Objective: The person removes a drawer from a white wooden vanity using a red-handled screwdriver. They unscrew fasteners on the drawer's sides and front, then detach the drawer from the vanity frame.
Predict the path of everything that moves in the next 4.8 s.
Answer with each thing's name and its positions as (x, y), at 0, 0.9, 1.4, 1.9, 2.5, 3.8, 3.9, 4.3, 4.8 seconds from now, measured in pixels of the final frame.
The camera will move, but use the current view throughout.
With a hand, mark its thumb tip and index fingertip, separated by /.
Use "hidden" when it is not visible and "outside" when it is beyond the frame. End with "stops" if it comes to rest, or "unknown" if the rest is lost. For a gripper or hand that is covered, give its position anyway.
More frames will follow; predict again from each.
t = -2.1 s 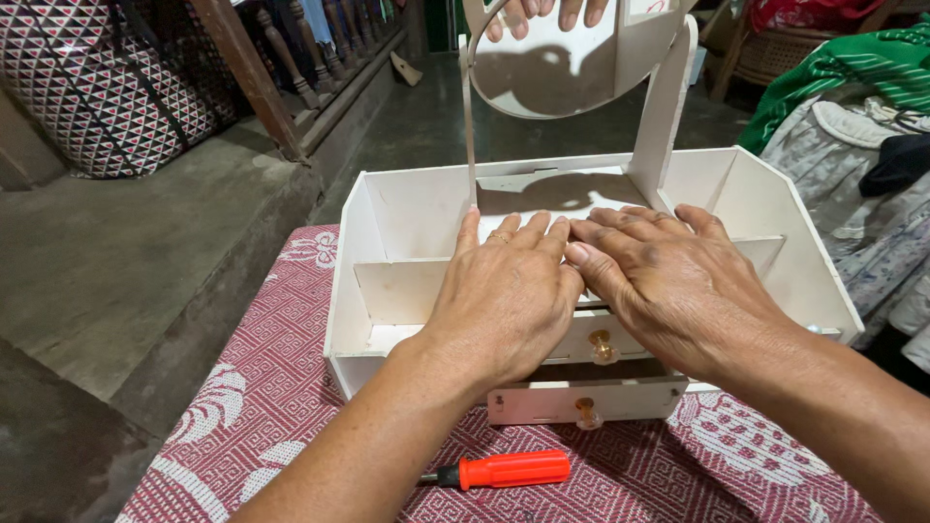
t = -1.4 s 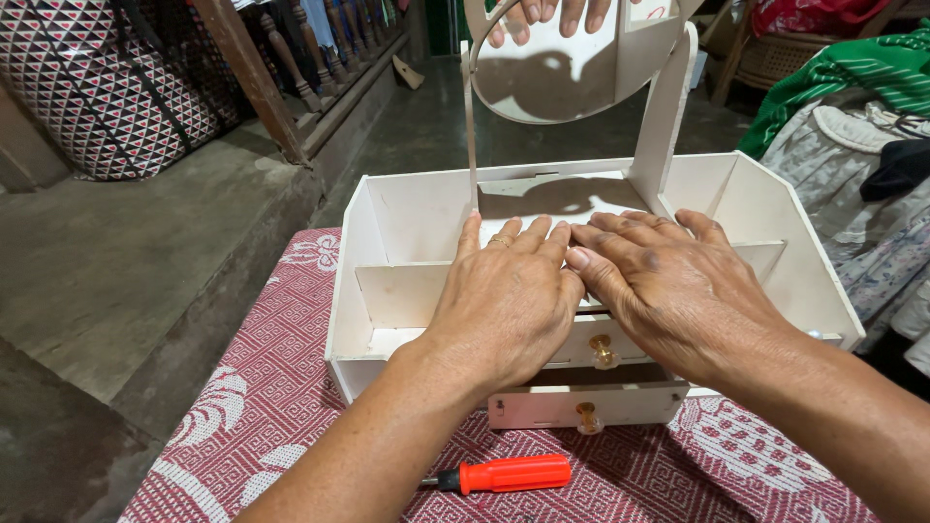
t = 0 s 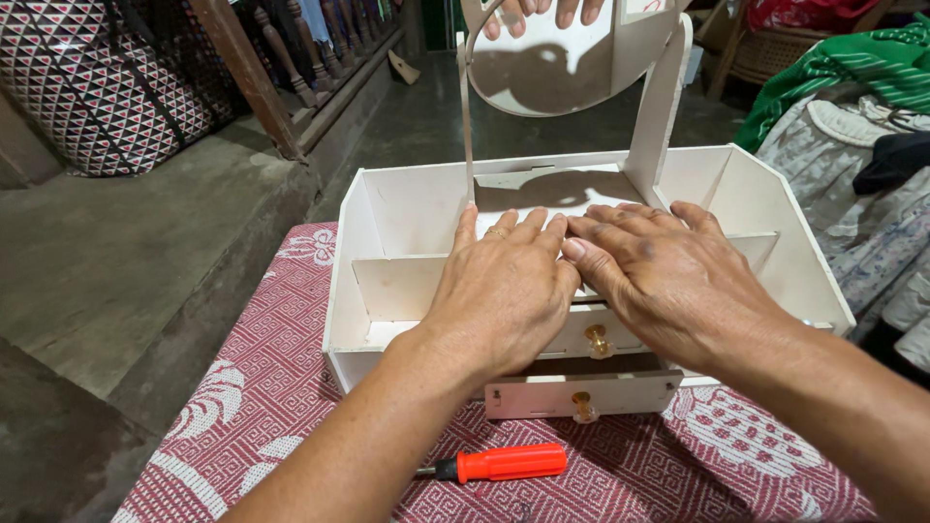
white drawer with gold crystal knob: (593, 331) (593, 331) (593, 331) (599, 329) (594, 370) (611, 416) (611, 417) (615, 413) (611, 432)
left hand: (569, 262)/(551, 219) (597, 384)/(574, 288) (593, 410)/(579, 332) (572, 399)/(566, 347) (486, 320)/(489, 287) (506, 340)/(498, 327) (502, 343)/(484, 368) (520, 349)/(529, 379) (501, 379)/(520, 391)
right hand: (577, 254)/(577, 216) (621, 382)/(602, 316) (638, 367)/(645, 372) (597, 333)/(592, 375) (618, 399)/(621, 440) (664, 396)/(660, 419) (670, 404)/(665, 423) (670, 400)/(674, 429) (744, 435)/(670, 443)

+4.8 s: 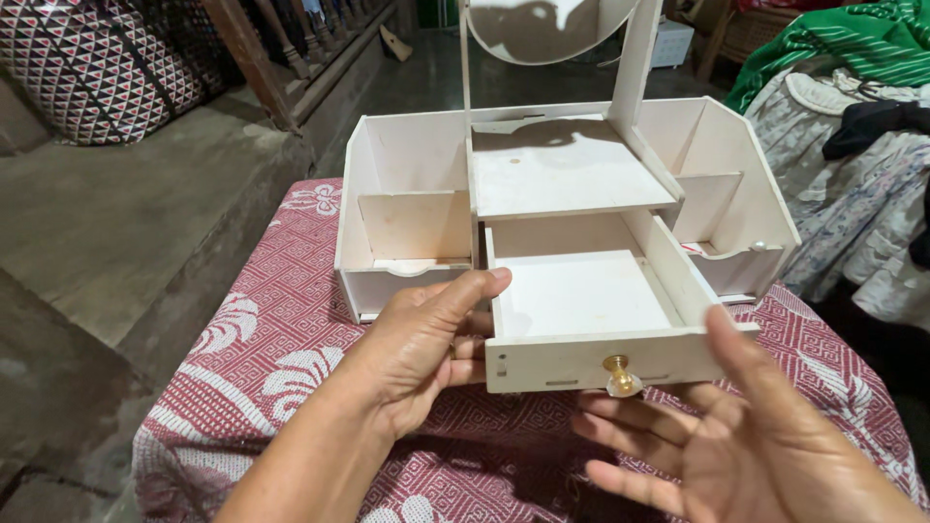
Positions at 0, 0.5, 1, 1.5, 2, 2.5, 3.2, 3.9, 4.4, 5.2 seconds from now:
white drawer with gold crystal knob: (596, 305) (601, 337) (627, 357) (674, 342) (688, 285) (674, 235) (648, 221) (618, 189) (434, 182) (499, 235)
red-handled screwdriver: (498, 363) (498, 363) (498, 363) (498, 363) (498, 363) (498, 363) (498, 363) (498, 363) (478, 396) (616, 367)
left hand: (501, 275)/(517, 299) (493, 306)/(513, 336) (502, 301)/(501, 337) (491, 244)/(509, 254) (437, 178)/(528, 263) (416, 197)/(498, 293) (527, 294)/(526, 265) (487, 287)/(476, 211) (338, 275)/(343, 216) (402, 314)/(405, 213)
right hand: (710, 319)/(649, 349) (777, 300)/(711, 346) (736, 277)/(667, 305) (799, 256)/(719, 294) (826, 211)/(724, 268) (822, 231)/(710, 304) (801, 175)/(712, 256) (773, 214)/(696, 259) (506, 405)/(537, 383) (599, 375)/(606, 348)

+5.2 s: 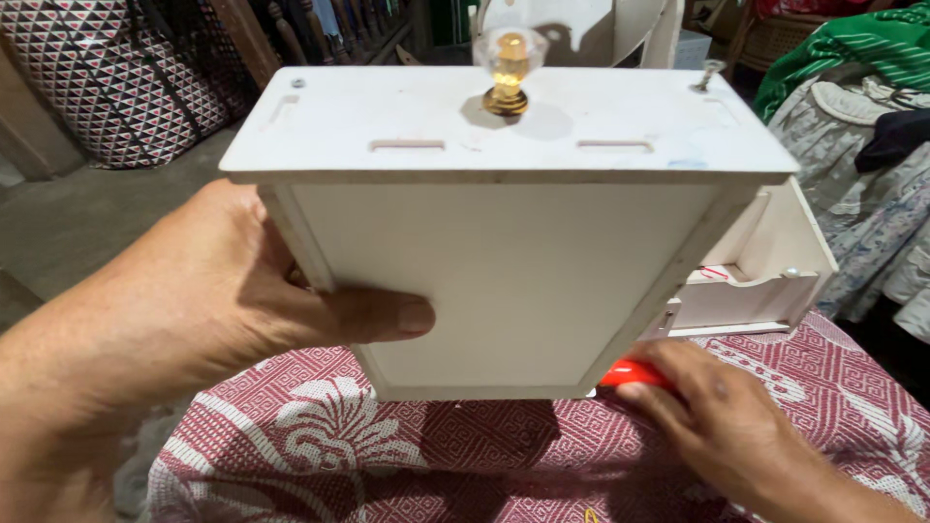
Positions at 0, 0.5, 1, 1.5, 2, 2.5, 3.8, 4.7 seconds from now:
white drawer with gold crystal knob: (501, 240) (543, 248) (547, 254) (524, 257) (505, 264) (506, 272) (557, 284) (559, 284)
red-handled screwdriver: (628, 375) hidden hidden hidden (621, 332) (742, 313) (833, 101) (843, 117)
white wooden vanity with mirror: (748, 254) (762, 275) (767, 272) (748, 244) (577, 152) stops
left hand: (414, 324)/(417, 227) (453, 324)/(467, 242) (453, 331)/(463, 241) (442, 333)/(451, 247) (441, 330)/(429, 272) (454, 339)/(440, 274) (500, 291)/(463, 195) (633, 163)/(647, 181)
right hand: (615, 388)/(622, 361) (605, 398)/(600, 373) (583, 343)/(576, 335) (550, 314)/(541, 300) (585, 343)/(578, 319) (764, 317)/(759, 314) (837, 138)/(846, 97) (849, 111)/(852, 86)

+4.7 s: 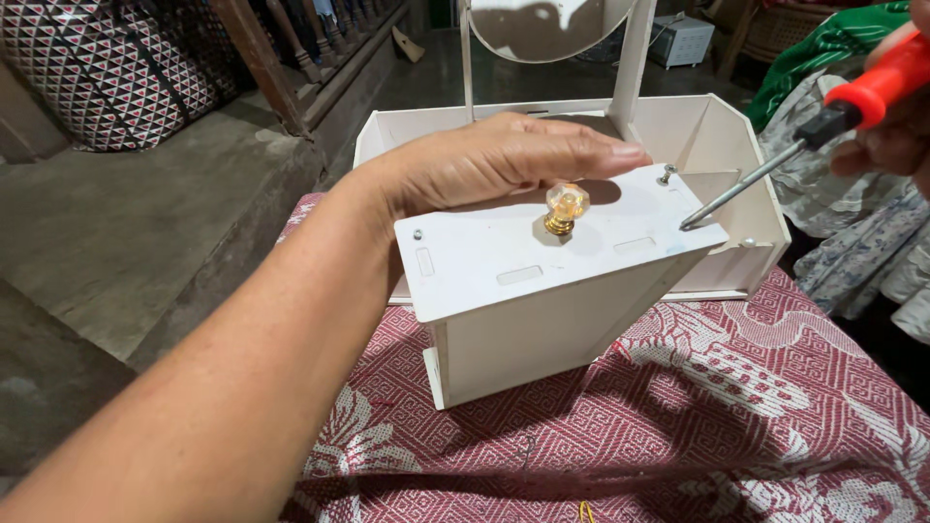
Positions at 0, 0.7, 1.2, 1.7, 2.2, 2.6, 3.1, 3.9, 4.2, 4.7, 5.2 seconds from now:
white drawer with gold crystal knob: (545, 283) (574, 302) (597, 334) (578, 314) (493, 309) (488, 295) (541, 346) (542, 362) (541, 360) (533, 364) (544, 374)
red-handled screwdriver: (850, 109) (864, 113) (897, 99) (898, 101) (843, 124) (800, 111) (796, 124) (723, 193) (710, 201) (705, 195) (748, 172)
left hand: (624, 158)/(640, 176) (641, 198)/(668, 205) (677, 209)/(664, 260) (673, 176)/(656, 232) (536, 124)/(551, 147) (512, 136)/(511, 164) (578, 169)/(558, 210) (553, 180)/(531, 201) (570, 189)/(552, 211) (581, 196)/(603, 199) (604, 224)/(613, 209)
right hand: (856, 102)/(861, 76) (871, 95)/(867, 83) (903, 92)/(887, 89) (921, 103)/(888, 110) (928, 95)/(859, 122) (913, 65)/(835, 104) (928, 62)/(850, 109) (806, 164)/(725, 189) (787, 177)/(705, 197) (783, 169)/(705, 193) (836, 135)/(770, 178)

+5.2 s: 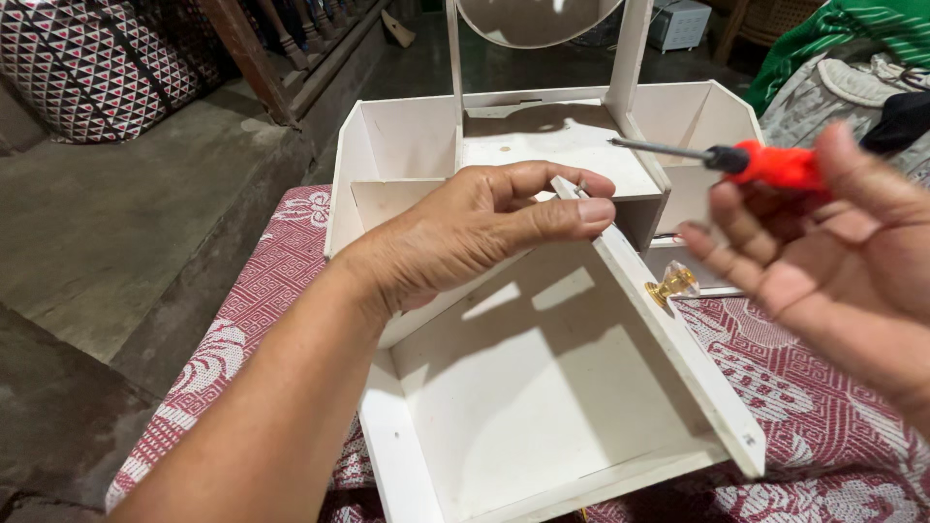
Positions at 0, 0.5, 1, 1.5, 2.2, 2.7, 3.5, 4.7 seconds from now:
white drawer with gold crystal knob: (538, 370) (525, 351) (491, 317) (491, 320) (494, 322) (496, 326) stops
red-handled screwdriver: (748, 163) (803, 109) (791, 125) (782, 128) (807, 131) (824, 156) (833, 154) (836, 173)
left hand: (600, 216)/(610, 201) (628, 203)/(634, 157) (599, 212)/(608, 155) (600, 216)/(608, 153) (620, 234)/(623, 170) (630, 246)/(637, 180) (642, 252)/(646, 184) (649, 259)/(649, 188)
right hand: (841, 124)/(770, 169) (927, 62)/(856, 94) (904, 88)/(843, 111) (890, 86)/(845, 113) (837, 122)/(821, 128) (824, 148)/(819, 156) (819, 169)/(824, 176) (815, 204)/(830, 207)

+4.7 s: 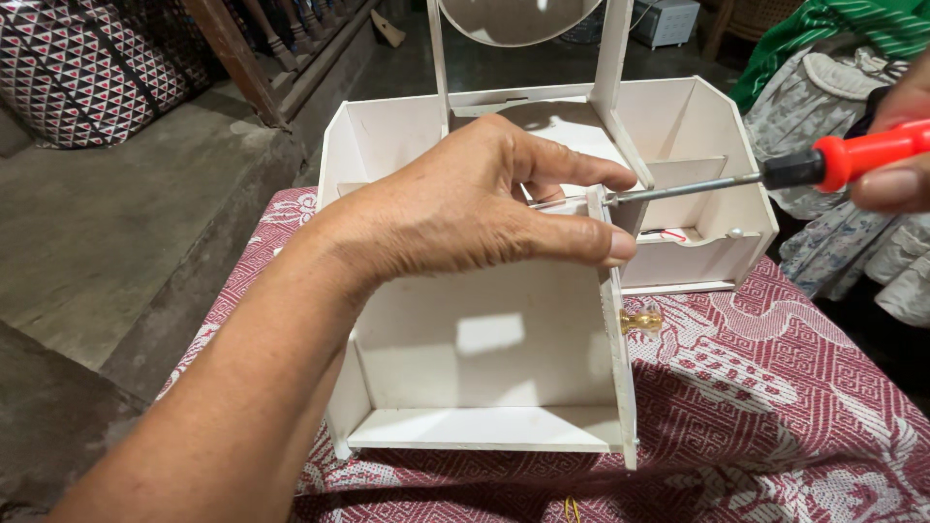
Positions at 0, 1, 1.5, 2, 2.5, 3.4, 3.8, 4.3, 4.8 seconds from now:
white drawer with gold crystal knob: (482, 334) (480, 338) (436, 309) (443, 346) stops
red-handled screwdriver: (825, 164) (826, 174) (786, 197) (751, 243) (742, 285) (719, 252) (737, 261) stops
left hand: (625, 259)/(629, 186) (624, 267)/(629, 197) (598, 254)/(608, 160) (591, 314)/(594, 235) (596, 322)/(598, 236) (599, 309)/(593, 223) stops
right hand: (805, 195)/(821, 198) (805, 205)/(825, 207) (788, 245)/(801, 187) (775, 255)/(774, 229) (753, 269)/(758, 285) (735, 264)/(731, 252) (767, 289)/(762, 246) (754, 265)/(743, 255) (746, 265)/(754, 264)

